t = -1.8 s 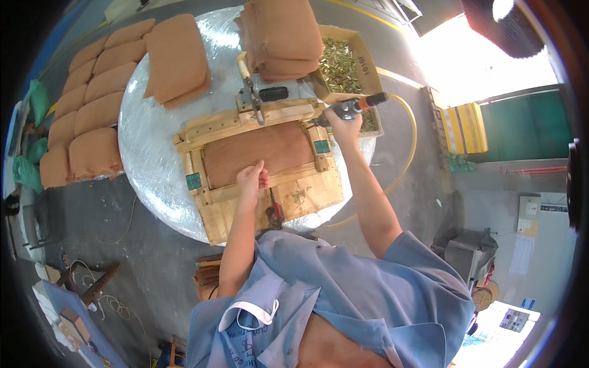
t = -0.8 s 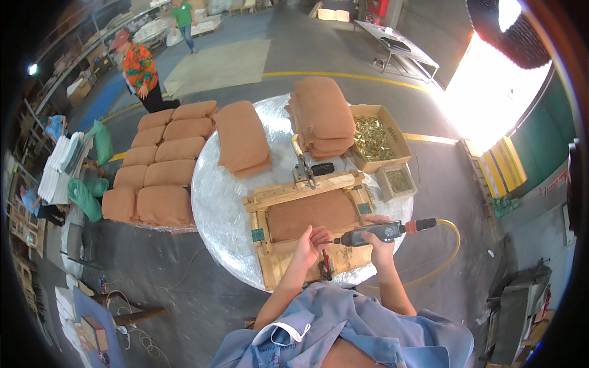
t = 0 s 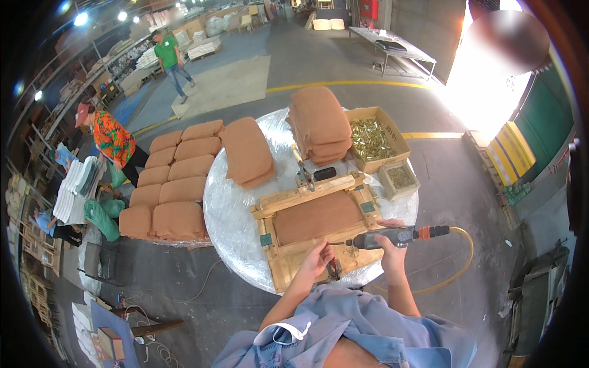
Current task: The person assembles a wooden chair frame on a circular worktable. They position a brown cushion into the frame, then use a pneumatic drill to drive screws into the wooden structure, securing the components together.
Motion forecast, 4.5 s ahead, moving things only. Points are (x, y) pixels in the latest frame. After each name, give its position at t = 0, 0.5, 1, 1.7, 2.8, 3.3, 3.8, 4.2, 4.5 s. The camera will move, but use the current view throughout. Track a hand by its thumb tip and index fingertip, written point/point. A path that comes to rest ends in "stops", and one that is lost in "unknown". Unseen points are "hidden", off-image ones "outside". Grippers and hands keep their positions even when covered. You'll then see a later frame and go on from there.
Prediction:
grey pneumatic drill with orange collar and yellow hose: (396, 236) (394, 235) (390, 239) (387, 240) (377, 235) (372, 230) (372, 220) (348, 201) (315, 191)
left hand: (322, 239)/(327, 243) (318, 242)/(321, 244) (321, 246)/(325, 245) (314, 252)/(321, 251) (310, 255)/(315, 254) (307, 255)/(313, 257) (307, 242)/(313, 249) (273, 227)/(277, 234) (274, 223)/(271, 229)
right hand: (377, 239)/(387, 222) (379, 238)/(387, 220) (374, 241)/(381, 223) (370, 245)/(376, 227) (365, 237)/(369, 218) (363, 230)/(366, 214) (361, 223)/(365, 206) (332, 206)/(337, 191) (296, 199)/(301, 183)

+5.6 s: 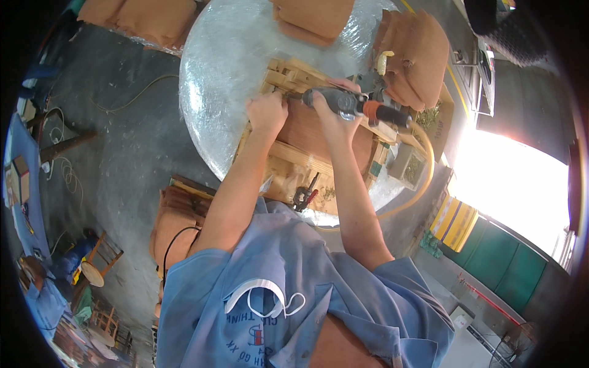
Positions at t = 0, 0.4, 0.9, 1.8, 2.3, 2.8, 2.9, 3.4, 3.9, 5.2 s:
grey pneumatic drill with orange collar and yellow hose: (346, 104) (320, 62) (313, 76) (321, 79) (325, 79) (334, 85) (340, 104) (379, 217) (373, 243) (385, 254)
left hand: (282, 102)/(277, 103) (281, 101)/(275, 105) (282, 102)/(274, 103) (280, 99)/(271, 104) (280, 104)/(270, 107) (280, 103)/(270, 105) (280, 100)/(269, 102) (299, 122)/(301, 134) (301, 156)/(311, 160) (307, 174)/(310, 173)
right hand: (315, 94)/(332, 82) (296, 74)/(308, 58) (291, 81)/(304, 67) (299, 81)/(314, 71) (303, 80)/(317, 70) (312, 86)/(327, 76) (320, 98)/(336, 89) (362, 201)/(382, 196) (358, 232)/(377, 225) (377, 243)/(392, 236)

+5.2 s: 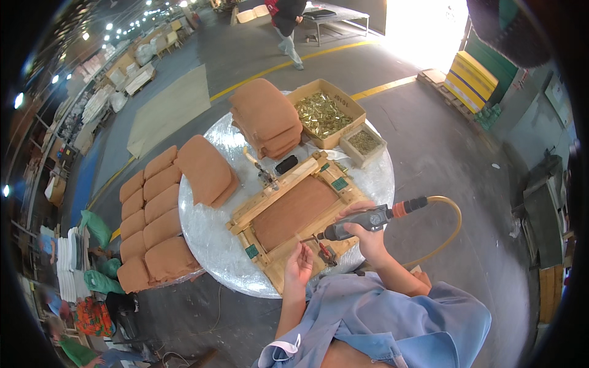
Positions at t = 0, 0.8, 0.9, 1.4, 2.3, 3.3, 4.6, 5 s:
grey pneumatic drill with orange collar and yellow hose: (368, 220) (371, 218) (373, 218) (384, 215) (280, 190) (250, 203) (246, 211) (241, 209)
left hand: (297, 245)/(300, 242) (296, 241)/(298, 239) (297, 241)/(299, 239) (307, 242)/(310, 241) (259, 239)/(240, 244) stops
right hand: (346, 226)/(354, 207) (349, 223)/(358, 206) (351, 223)/(359, 206) (360, 222)/(366, 206) (261, 203)/(263, 187) (240, 216)/(238, 203) (237, 225)/(233, 212) (237, 227)/(234, 216)

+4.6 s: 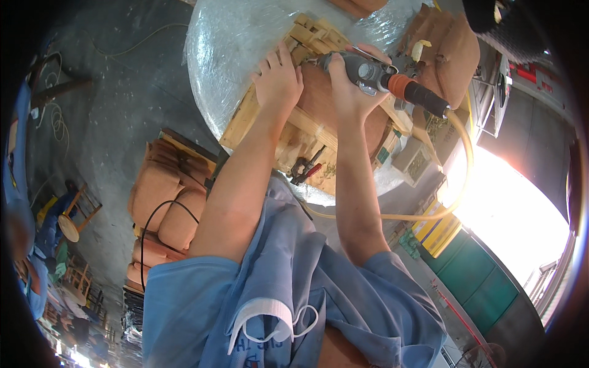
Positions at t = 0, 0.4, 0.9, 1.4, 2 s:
grey pneumatic drill with orange collar and yellow hose: (370, 74) (364, 57) (428, 184) (378, 191) (368, 171)
left hand: (297, 69)/(279, 45) (295, 70)/(277, 45) (293, 68)/(275, 45) (283, 63)/(265, 37) (280, 67)/(261, 43)
right hand: (335, 54)/(360, 46) (327, 51)/(345, 42) (423, 168)/(437, 163) (387, 199)/(383, 187) (372, 184)/(361, 169)

